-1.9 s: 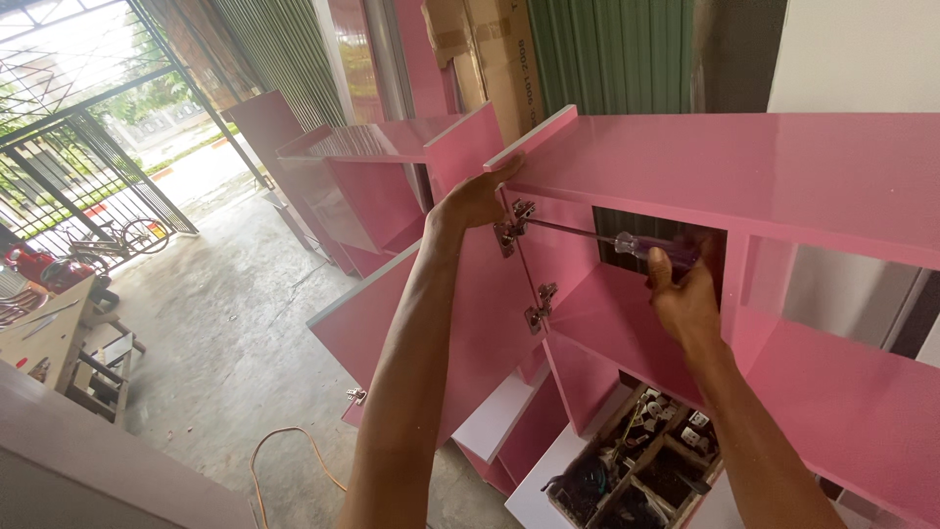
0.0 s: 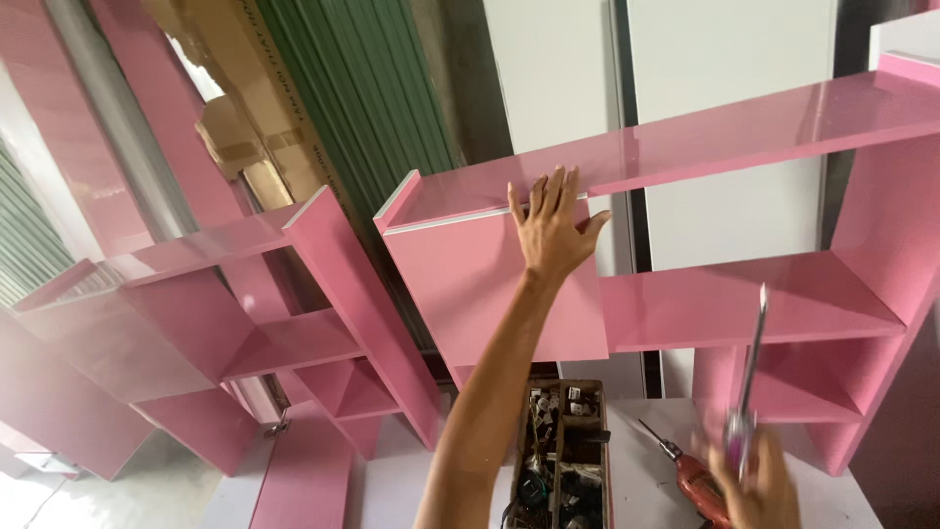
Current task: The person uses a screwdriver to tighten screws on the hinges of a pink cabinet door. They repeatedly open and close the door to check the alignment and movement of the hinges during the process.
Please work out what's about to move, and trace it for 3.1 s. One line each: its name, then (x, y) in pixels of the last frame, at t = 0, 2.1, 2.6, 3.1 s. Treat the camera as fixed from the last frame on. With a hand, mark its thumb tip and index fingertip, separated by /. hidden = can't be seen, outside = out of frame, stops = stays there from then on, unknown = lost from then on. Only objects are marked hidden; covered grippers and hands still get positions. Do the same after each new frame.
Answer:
pink cabinet door with white edge: (488, 291) (542, 274) stops
left hand: (620, 207)/(579, 160) (454, 366)/(449, 343) (425, 268)/(399, 231) (445, 356)/(432, 334)

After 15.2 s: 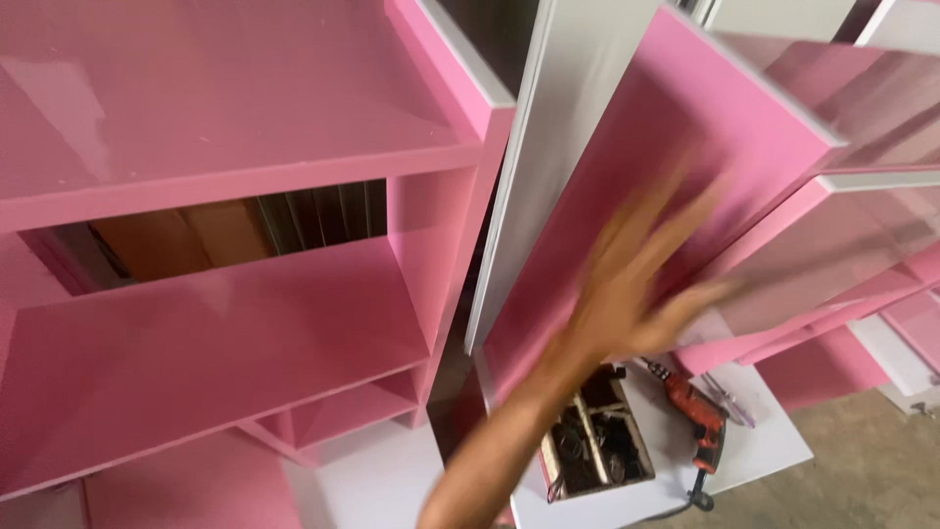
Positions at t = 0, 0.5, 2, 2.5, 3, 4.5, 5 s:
screwdriver with clear purple handle: (724, 397) (724, 397) (724, 397) (724, 397) (724, 397) (724, 397) (696, 406)
pink cabinet door with white edge: hidden (890, 257) hidden hidden (700, 264) outside outside
left hand: (726, 295)/(716, 220) (865, 283)/(855, 139) (860, 198)/(889, 105) (846, 170)/(840, 106) (755, 142)/(744, 68) (550, 347)/(520, 343) (540, 361)/(492, 364)

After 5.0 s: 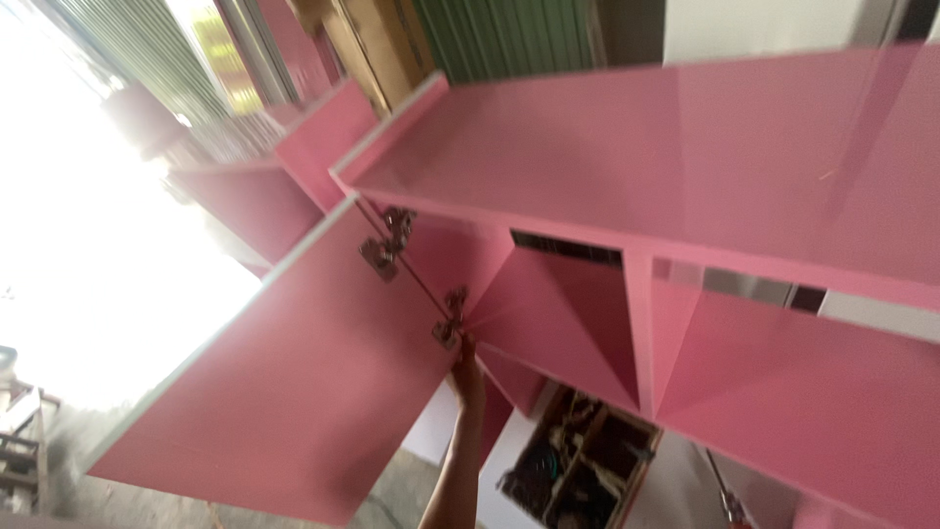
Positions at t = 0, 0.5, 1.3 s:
screwdriver with clear purple handle: outside (582, 477) (555, 351)
left hand: (465, 330)/(447, 319) (465, 332)/(467, 325) (452, 380)/(471, 370)

